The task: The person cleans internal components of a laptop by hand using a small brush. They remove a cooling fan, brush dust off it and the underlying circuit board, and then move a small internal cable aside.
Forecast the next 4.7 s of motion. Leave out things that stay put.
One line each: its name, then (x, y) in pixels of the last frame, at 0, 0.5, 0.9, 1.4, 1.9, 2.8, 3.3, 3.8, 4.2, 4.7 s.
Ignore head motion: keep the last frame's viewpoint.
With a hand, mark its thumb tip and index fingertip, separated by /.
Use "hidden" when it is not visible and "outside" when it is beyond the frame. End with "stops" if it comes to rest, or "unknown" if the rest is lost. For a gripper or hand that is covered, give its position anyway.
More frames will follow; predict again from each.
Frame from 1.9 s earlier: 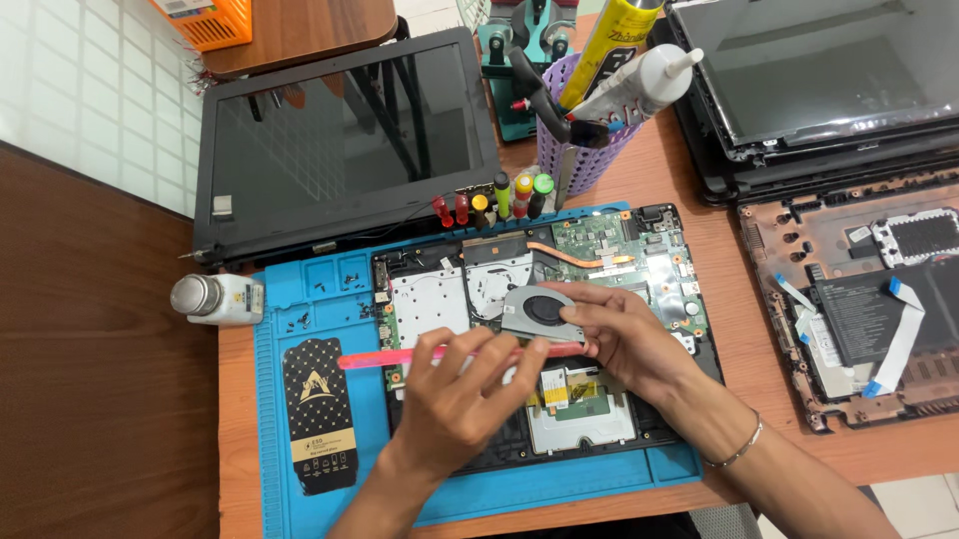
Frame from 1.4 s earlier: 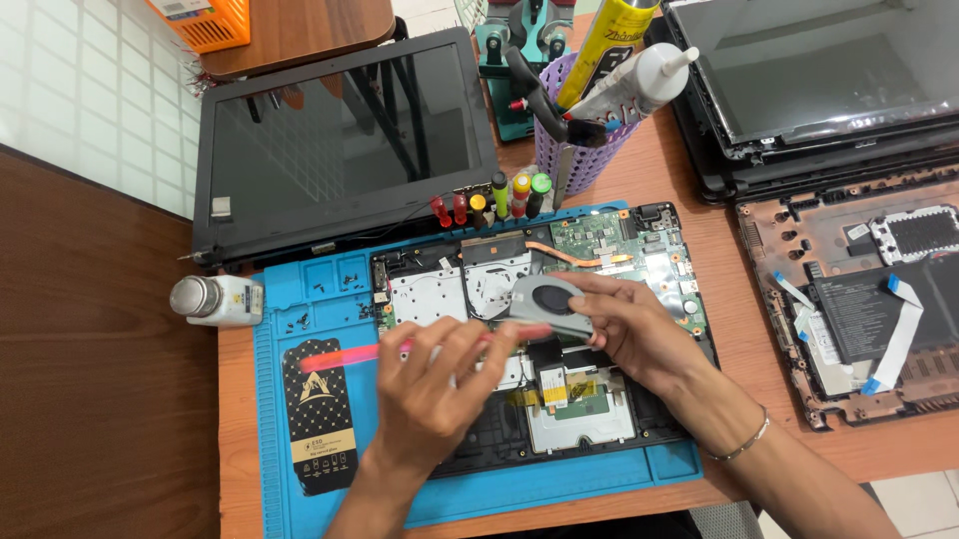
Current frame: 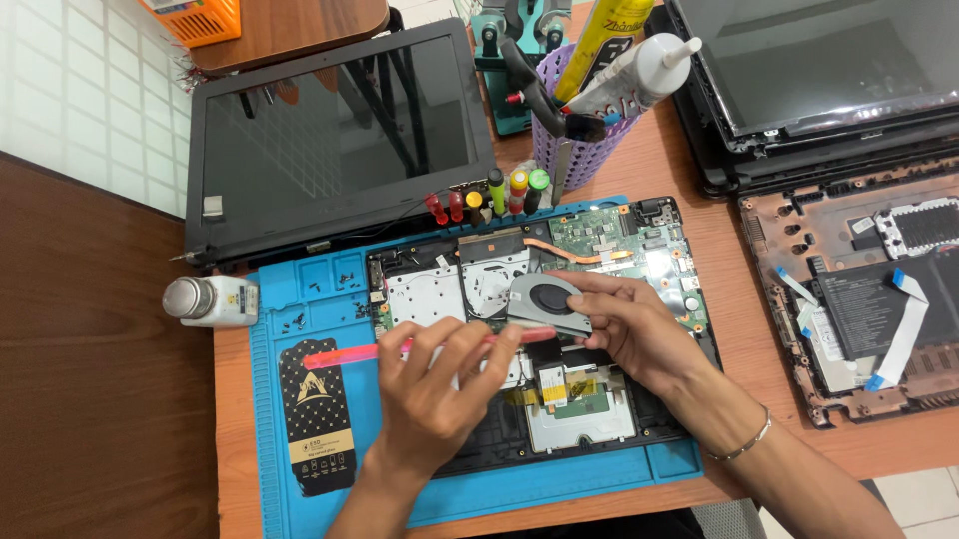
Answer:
pink toothbrush: (429, 347) (419, 345) (431, 345) (427, 343) (414, 338) (380, 361) (433, 382) (453, 371) (446, 335) (454, 298)
grey laptop cooling fan: (548, 302) (549, 299) (547, 299) (550, 298) (554, 298) (563, 291) (535, 338) (534, 356) (596, 327) (610, 313)
left hand: (494, 347)/(512, 331) (474, 341)/(499, 323) (487, 349)/(514, 329) (482, 343)/(507, 326) (473, 337)/(497, 322) (405, 341)/(412, 308) (465, 353)/(460, 351) (492, 350)/(482, 351) (457, 336)/(462, 309) (455, 310)/(449, 297)
right hand: (577, 303)/(554, 276) (575, 300)/(553, 271) (577, 300)/(553, 273) (577, 296)/(555, 271) (578, 298)/(557, 272) (580, 295)/(564, 249) (552, 346)/(530, 298) (551, 364)/(535, 322) (604, 309)/(582, 293) (621, 292)/(610, 270)

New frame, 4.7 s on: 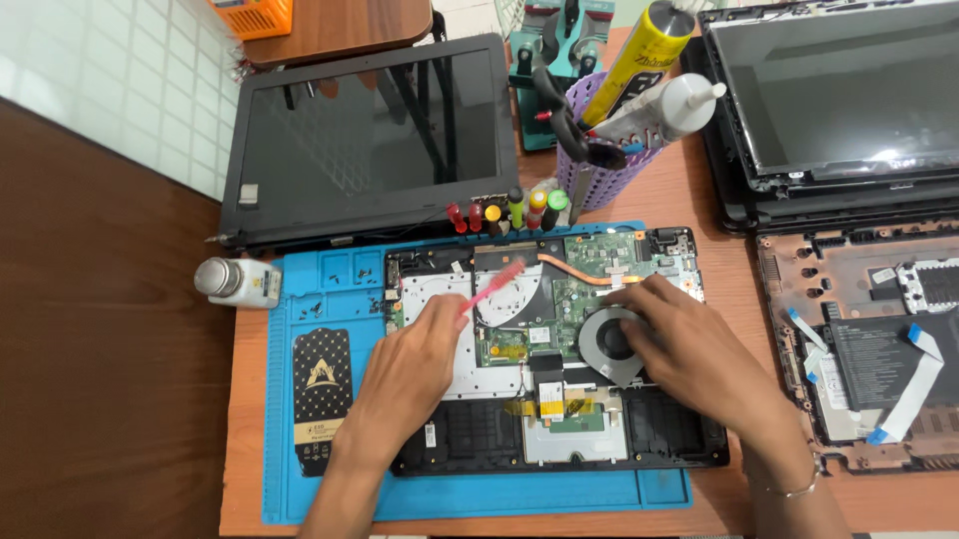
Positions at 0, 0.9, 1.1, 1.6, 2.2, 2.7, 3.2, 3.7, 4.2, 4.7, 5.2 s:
pink toothbrush: (462, 310) (463, 298) (456, 302) (465, 328) (476, 334) (487, 326) (484, 295) (501, 291) (512, 267) stops
left hand: (461, 322)/(457, 308) (461, 305)/(459, 301) (452, 311)/(451, 302) (462, 335)/(459, 330) (478, 344)/(474, 330) (482, 332)/(473, 330) (479, 302)/(475, 297) (491, 305)/(496, 292) (490, 286)/(505, 267) (488, 291)/(508, 260) (487, 292)/(498, 279)
right hand: (625, 323)/(617, 299) (624, 329)/(610, 299) (623, 328)/(603, 301) (630, 341)/(597, 313) (574, 367)/(572, 348) (579, 382)/(578, 365) (590, 336)/(591, 303) (600, 331)/(600, 283) stops

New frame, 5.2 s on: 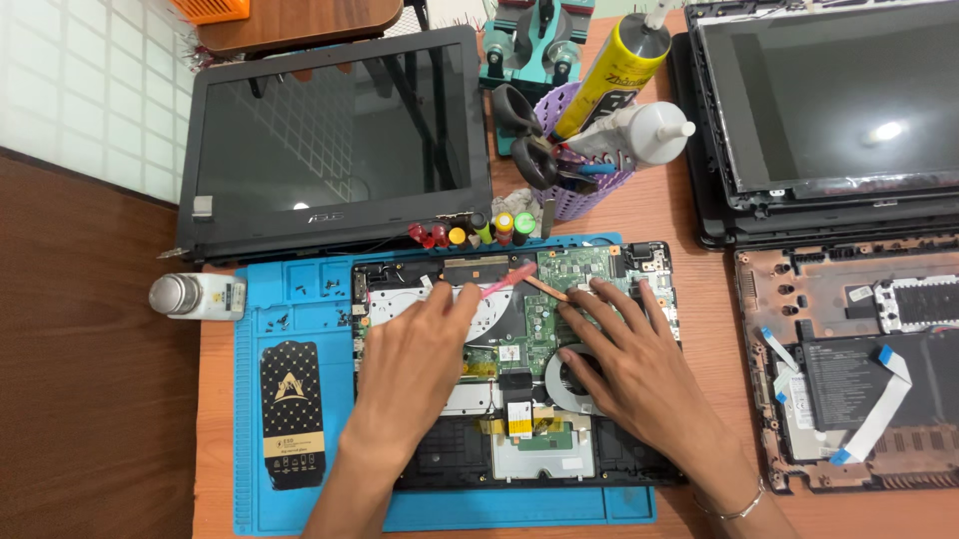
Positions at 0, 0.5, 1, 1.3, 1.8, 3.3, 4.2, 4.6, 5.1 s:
pink toothbrush: (474, 299) (444, 292) (452, 293) (446, 292) (428, 314) (430, 342) (404, 375) (398, 370) (385, 384)
left hand: (447, 319)/(458, 307) (429, 314)/(428, 307) (423, 320)/(437, 298) (424, 317)/(437, 293) (413, 330)/(412, 330) (421, 363)/(418, 361) (391, 392)/(389, 389) (366, 396)/(383, 374) (363, 402)/(375, 382)
right hand: (567, 358)/(566, 307) (567, 359)/(564, 308) (552, 358)/(558, 297) (553, 361)/(556, 298) (556, 352)/(555, 300) (527, 303)/(533, 285) (523, 295)/(533, 288) (528, 309)/(531, 287) (528, 353)/(527, 313)

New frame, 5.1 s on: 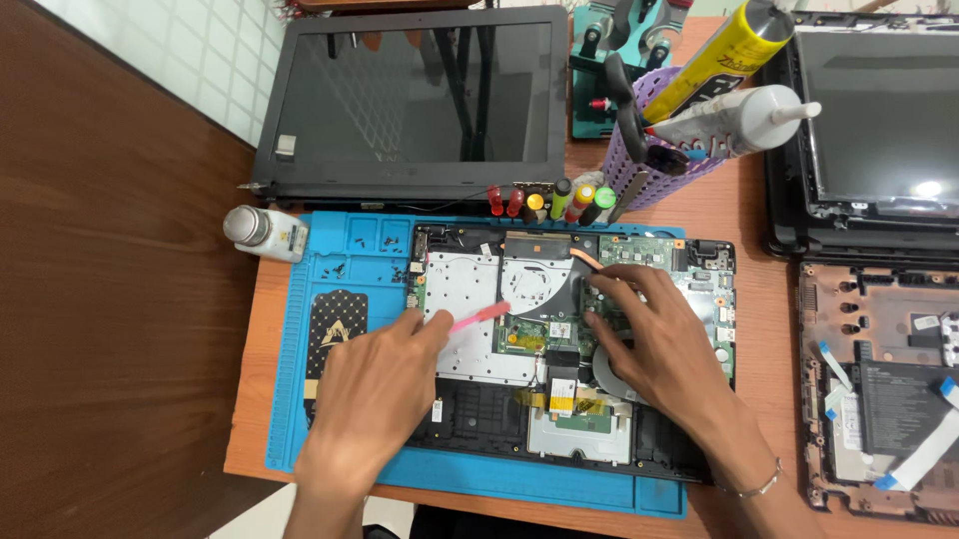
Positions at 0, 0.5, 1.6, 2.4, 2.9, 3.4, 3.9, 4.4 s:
pink toothbrush: (444, 331) (441, 337) (501, 344) (491, 354) (474, 384) (480, 392) (465, 407) (477, 404)
left hand: (421, 344)/(434, 328) (414, 353)/(428, 337) (471, 363)/(490, 339) (470, 378)/(473, 365) (459, 406)/(460, 393) (465, 410)/(464, 399) (450, 422)/(455, 406) (460, 416)/(468, 404)
right hand: (590, 321)/(595, 281) (576, 347)/(576, 317) (590, 365)/(579, 341) (599, 359)/(596, 335) (584, 368)/(583, 335) (579, 374)/(579, 335) stops

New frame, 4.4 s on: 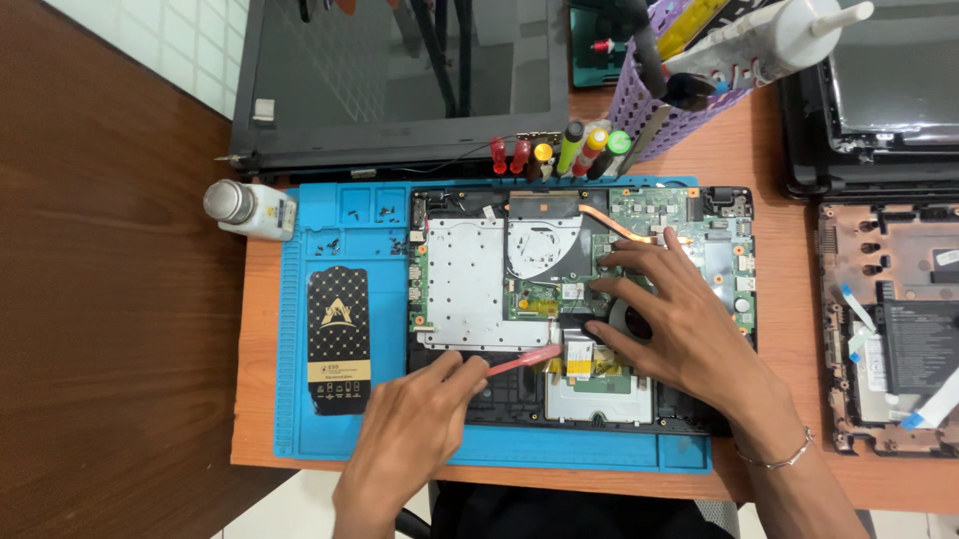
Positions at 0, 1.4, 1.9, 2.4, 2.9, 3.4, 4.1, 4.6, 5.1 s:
pink toothbrush: (487, 373) (442, 378) (468, 356) (472, 325) (473, 272) (460, 261) (450, 238) (446, 245) (446, 251)
left hand: (470, 386)/(477, 374) (436, 400)/(432, 385) (464, 374)/(461, 373) (470, 348)/(465, 345) (472, 294)/(467, 299) (459, 277)/(454, 280) (442, 252)/(440, 228) (435, 277)/(436, 251) (432, 282)/(434, 258)
right hand: (592, 332)/(592, 288) (586, 333)/(581, 284) (566, 348)/(552, 289) (568, 348)/(551, 294) stops

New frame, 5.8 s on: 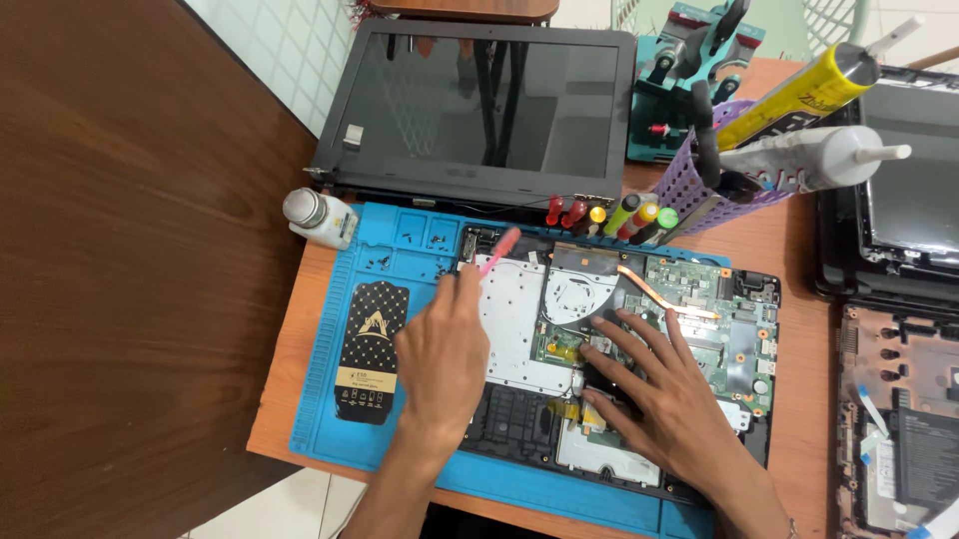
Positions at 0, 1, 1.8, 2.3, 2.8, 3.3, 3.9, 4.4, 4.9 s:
pink toothbrush: (478, 277) (461, 271) (445, 281) (444, 280) (449, 247) (466, 261) (433, 253) (423, 258) (415, 252)
left hand: (465, 300)/(468, 281) (458, 283)/(447, 285) (457, 281)/(433, 295) (456, 279)/(433, 300) (447, 254)/(439, 260) (466, 266)/(458, 265) (433, 253)/(430, 259) (423, 257)/(418, 264) (413, 253)/(403, 264)
right hand: (589, 399)/(584, 348) (589, 393)/(586, 333) (579, 314)/(606, 246) (576, 315)/(605, 244) (585, 318)/(610, 247) stops

